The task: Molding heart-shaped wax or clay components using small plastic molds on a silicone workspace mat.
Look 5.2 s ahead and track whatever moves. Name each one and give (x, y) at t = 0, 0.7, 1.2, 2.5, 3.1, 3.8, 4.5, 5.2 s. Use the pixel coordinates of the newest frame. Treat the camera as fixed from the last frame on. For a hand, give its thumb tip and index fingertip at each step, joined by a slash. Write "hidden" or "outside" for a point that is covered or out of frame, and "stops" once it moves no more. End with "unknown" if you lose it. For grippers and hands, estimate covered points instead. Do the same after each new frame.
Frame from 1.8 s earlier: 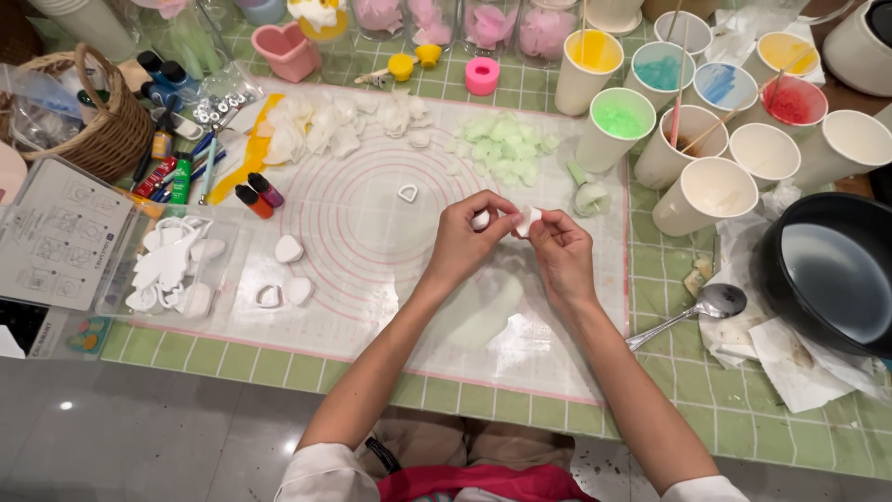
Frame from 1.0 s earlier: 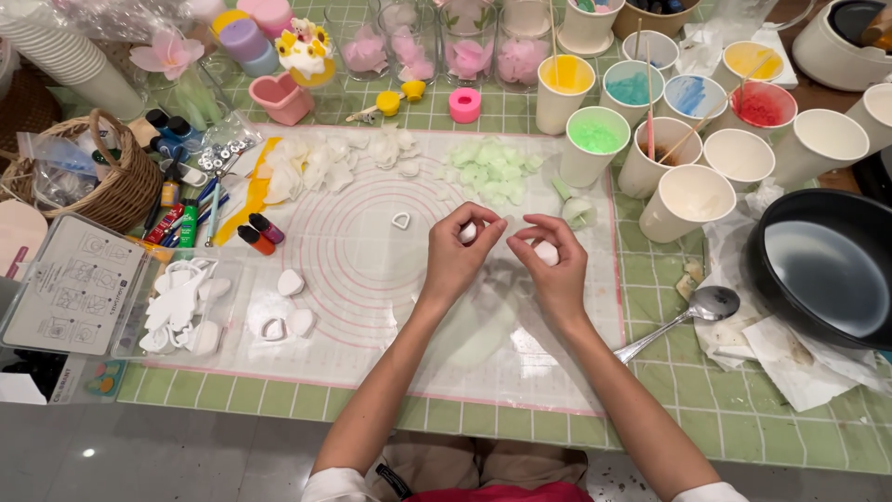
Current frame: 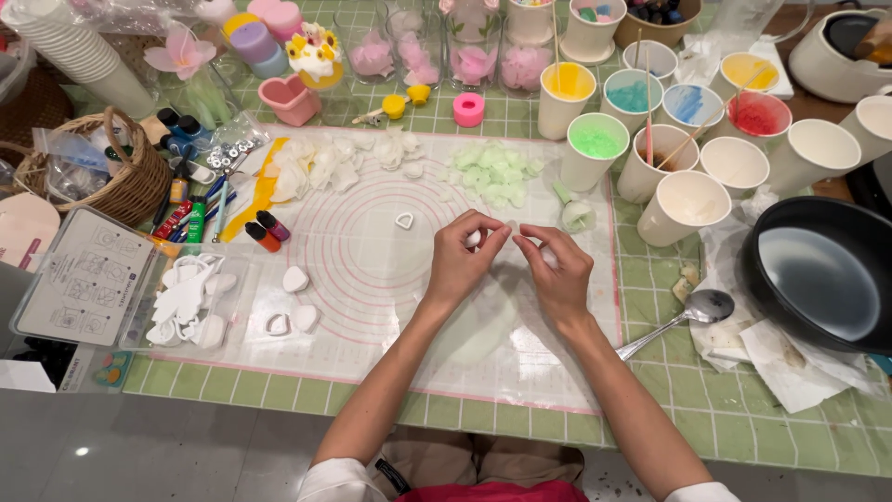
white petal-shaped outline cutter: (404, 220) (404, 220) (404, 220) (404, 220) (434, 251) stops
white petal mold top half: (474, 240) (475, 237) (471, 233) hidden (372, 243) stops
white petal mold bottom half: (549, 255) (550, 258) (550, 254) (522, 244) (495, 259) hidden hidden (520, 248)
left hand: (507, 229)/(506, 229) (509, 229)/(509, 230) (504, 228)/(501, 226) (398, 237)/(390, 216) (437, 258)/(434, 229) (433, 261)/(428, 244) stops
right hand: (518, 238)/(525, 227) (519, 239)/(520, 228) (520, 239)/(521, 230) (525, 241)/(509, 229) (480, 258)/(468, 244) (449, 259)/(438, 251) (452, 264)/(455, 263) (518, 244)/(500, 229)

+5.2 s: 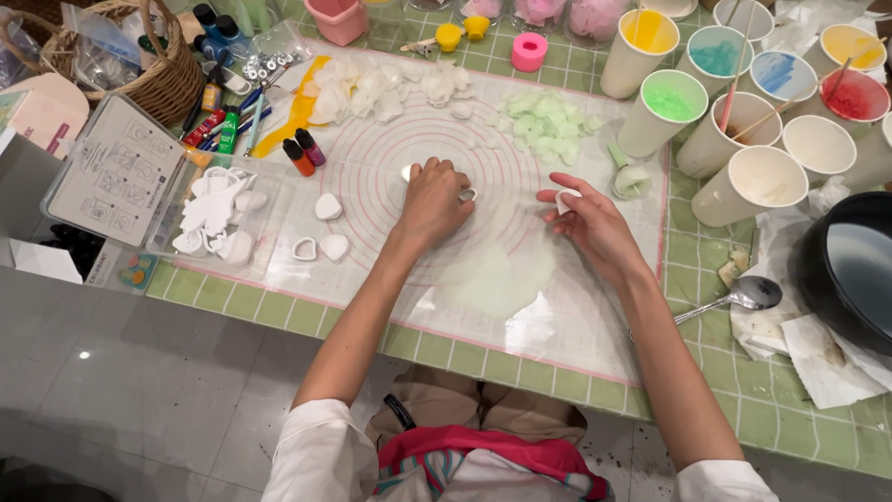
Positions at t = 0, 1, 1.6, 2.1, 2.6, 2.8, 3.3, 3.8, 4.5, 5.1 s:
white petal-shaped outline cutter: (467, 195) (464, 198) (465, 182) (537, 194) (536, 204) (534, 205) (537, 204) (533, 183) (524, 195) (515, 205)
white petal mold bottom half: (567, 201) (577, 202) (564, 206) (561, 208) (559, 218) (558, 219) (572, 217) (588, 211) (567, 211) (551, 213)
left hand: (466, 205)/(466, 192) (465, 213)/(468, 184) (468, 192)/(464, 189) (533, 193)/(536, 186) (535, 204)/(533, 199) (532, 204)/(531, 201) (532, 203)/(533, 198) (526, 185)/(534, 179) (533, 192)/(533, 195) (543, 215)/(537, 217)
right hand: (566, 196)/(548, 178) (578, 196)/(562, 182) (576, 195)/(549, 183) (558, 204)/(542, 190) (542, 214)/(539, 195) (539, 217)/(536, 195) (551, 208)/(543, 208) (570, 199)/(558, 202) (584, 201)/(554, 188) (570, 202)/(541, 195)

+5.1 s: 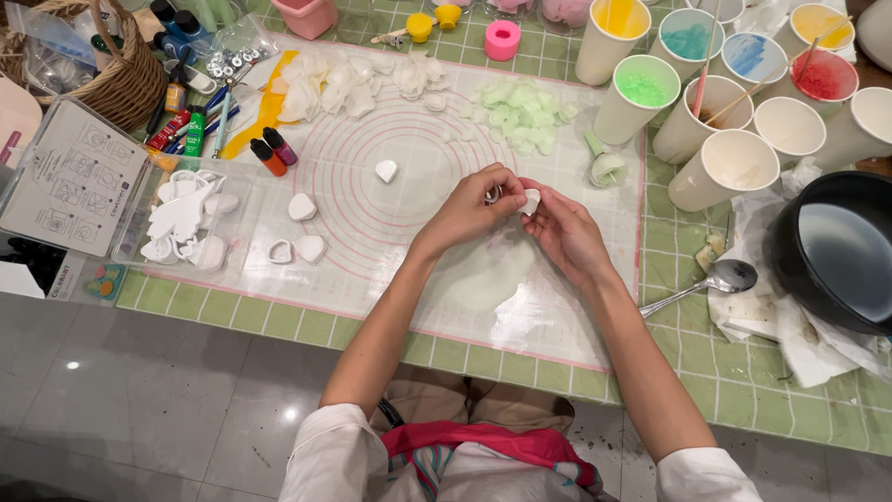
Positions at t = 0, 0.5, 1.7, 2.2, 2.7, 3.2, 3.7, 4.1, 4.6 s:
white petal-shaped outline cutter: (492, 194) (499, 198) (445, 167) (471, 182) (497, 198) (504, 203) (504, 200) (497, 194) (500, 169)
white petal mold top half: (386, 170) (386, 170) (468, 161) (529, 187) (536, 186) (540, 190) (542, 190) (529, 182) (512, 181)
white petal mold bottom half: (530, 201) (530, 200) (526, 192) (532, 196) (539, 194) (540, 198) (541, 197) (531, 189) (539, 185)
thin translucent wax petal: (527, 199) (529, 198) (526, 191) hidden hidden hidden hidden hidden (537, 182)
left hand: (521, 203)/(515, 205) (525, 194)/(516, 194) (473, 173)/(467, 148) (531, 202)/(531, 174) (543, 210)/(536, 167) (543, 203)/(540, 190) (538, 198)/(543, 185) (533, 187)/(530, 165) (504, 168)/(509, 156)
right hand: (548, 188)/(518, 182) (546, 190)/(520, 187) (547, 187)/(520, 182) (553, 189)/(532, 185) (548, 188)/(530, 174) (543, 194)/(531, 182) (545, 194)/(537, 180) (549, 187)/(529, 166) (552, 187)/(535, 169)

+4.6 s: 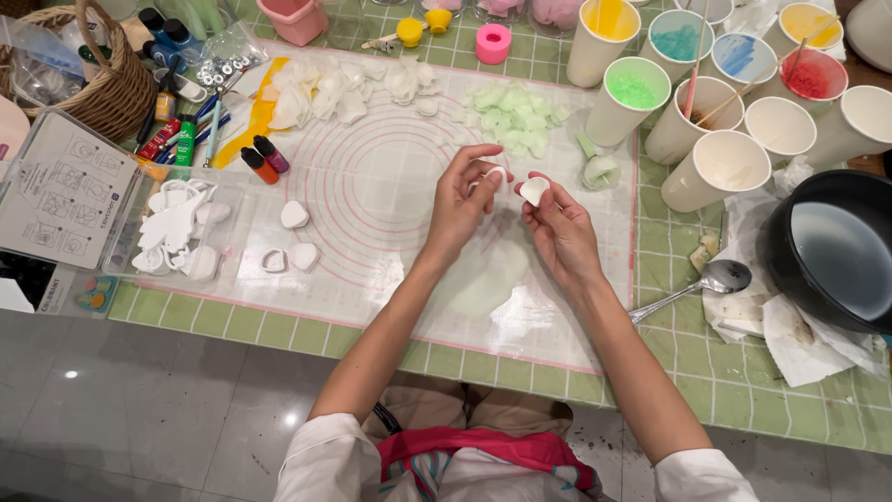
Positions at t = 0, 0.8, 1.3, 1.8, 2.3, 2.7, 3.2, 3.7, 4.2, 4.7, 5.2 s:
white petal-shaped outline cutter: (495, 174) (470, 190) (472, 192) (473, 194) hidden hidden hidden (408, 204) (415, 205) (435, 207) (414, 203)
white petal mold top half: (507, 187) (480, 186) (480, 189) (483, 190) (444, 180) (419, 174) (392, 167) stops
white petal mold bottom half: (534, 190) (531, 198) (543, 201) (554, 204) (566, 208) (573, 208) (553, 212) (534, 216) (516, 220) (478, 221) hidden
thin translucent wax petal: (532, 187) (513, 180) (515, 186) (520, 184) (476, 142) hidden hidden hidden hidden hidden hidden
left hand: (499, 173)/(503, 162) (505, 183)/(504, 182) (508, 186)/(504, 188) (511, 188)/(506, 188) (473, 144)/(467, 139) (449, 126)/(449, 110) (370, 155)/(377, 136) (407, 201)/(404, 193) (411, 199)/(405, 202) (437, 197)/(439, 190) (408, 199)/(405, 195)
right hand: (547, 192)/(530, 174) (548, 189)/(526, 175) (515, 204)/(522, 189) (525, 197)/(531, 183) (538, 189)/(538, 171) (549, 182)/(540, 183) (542, 185)/(533, 187) (528, 190)/(520, 193) (487, 205)/(481, 202) (442, 214)/(441, 208) (455, 207)/(450, 199)

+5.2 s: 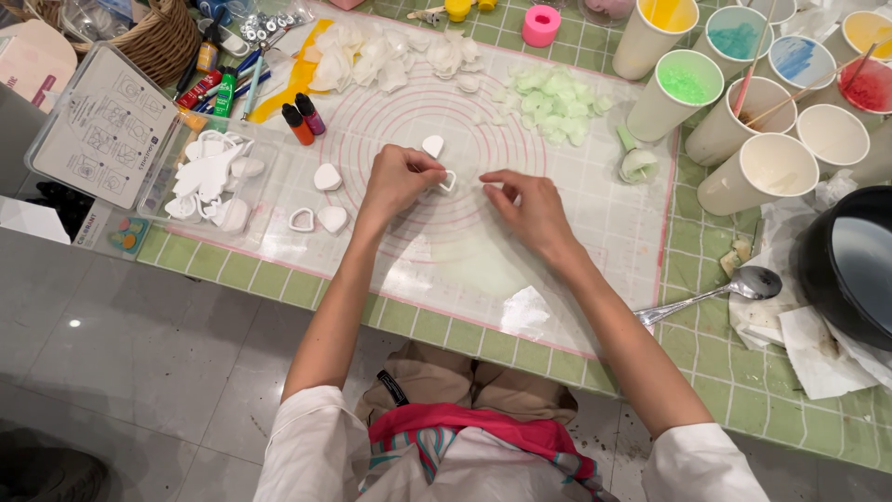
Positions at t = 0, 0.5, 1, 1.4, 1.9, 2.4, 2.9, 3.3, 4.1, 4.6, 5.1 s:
white petal-shaped outline cutter: (447, 180) (454, 184) (457, 187) (456, 188) (456, 189) (462, 186) (459, 191) (454, 184) (442, 177) (514, 169) (520, 186)
left hand: (441, 175)/(439, 171) (450, 178)/(446, 175) (450, 190)/(450, 180) (450, 187)/(447, 182) (452, 188)/(448, 184) (459, 189)/(451, 183) (458, 195)/(448, 184) (452, 195)/(452, 177) (446, 184)/(444, 176) (508, 166)/(517, 159) (517, 185)/(522, 181)
right hand: (490, 188)/(485, 179) (472, 204)/(462, 190) (472, 204)/(462, 198) (477, 200)/(461, 189) (466, 191)/(466, 190) (475, 194)/(467, 197) (481, 209)/(463, 191) (488, 207)/(468, 185) (491, 208)/(477, 186) (517, 188)/(520, 157) (524, 202)/(525, 173)

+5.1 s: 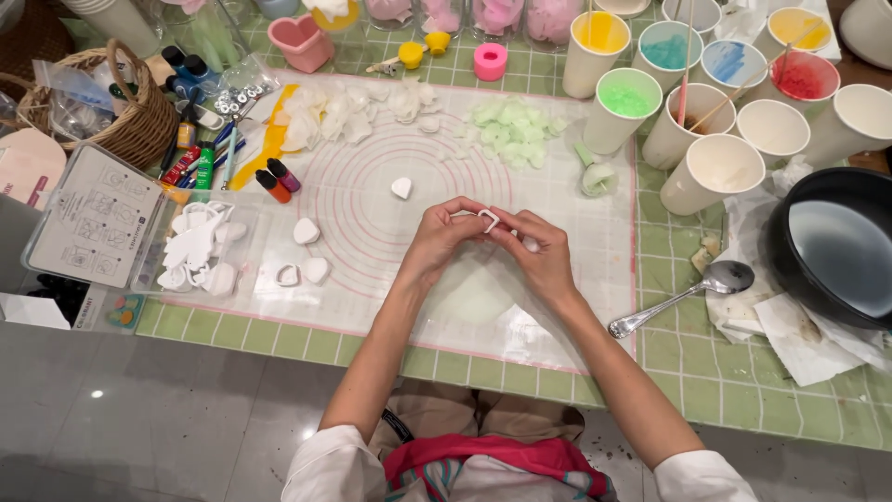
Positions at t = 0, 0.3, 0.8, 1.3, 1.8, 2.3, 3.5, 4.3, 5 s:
white petal-shaped outline cutter: (488, 220) (489, 222) (492, 220) (519, 200) (520, 198) (491, 183) hidden hidden hidden
white petal mold bottom half: (531, 244) (531, 246) (534, 244) (559, 229) (566, 221) (556, 230) (536, 216) (521, 208) (524, 209)
thin translucent wax petal: hidden hidden hidden (524, 204) (527, 198) (543, 188) (520, 195) (519, 205) (522, 204)
left hand: (486, 219)/(490, 215) (487, 221)/(491, 216) (489, 220)/(491, 213) (517, 196)/(518, 191) (521, 196)/(524, 188) (492, 185)/(502, 164) (511, 194)/(512, 195) (513, 204)/(507, 203) (517, 204)/(509, 199)
right hand: (493, 235)/(490, 208) (492, 238)/(490, 211) (496, 235)/(496, 208) (523, 213)/(526, 187) (534, 203)/(531, 194) (551, 198)/(541, 199) (546, 215)/(546, 198) (536, 205)/(518, 194) (534, 207)/(519, 195)

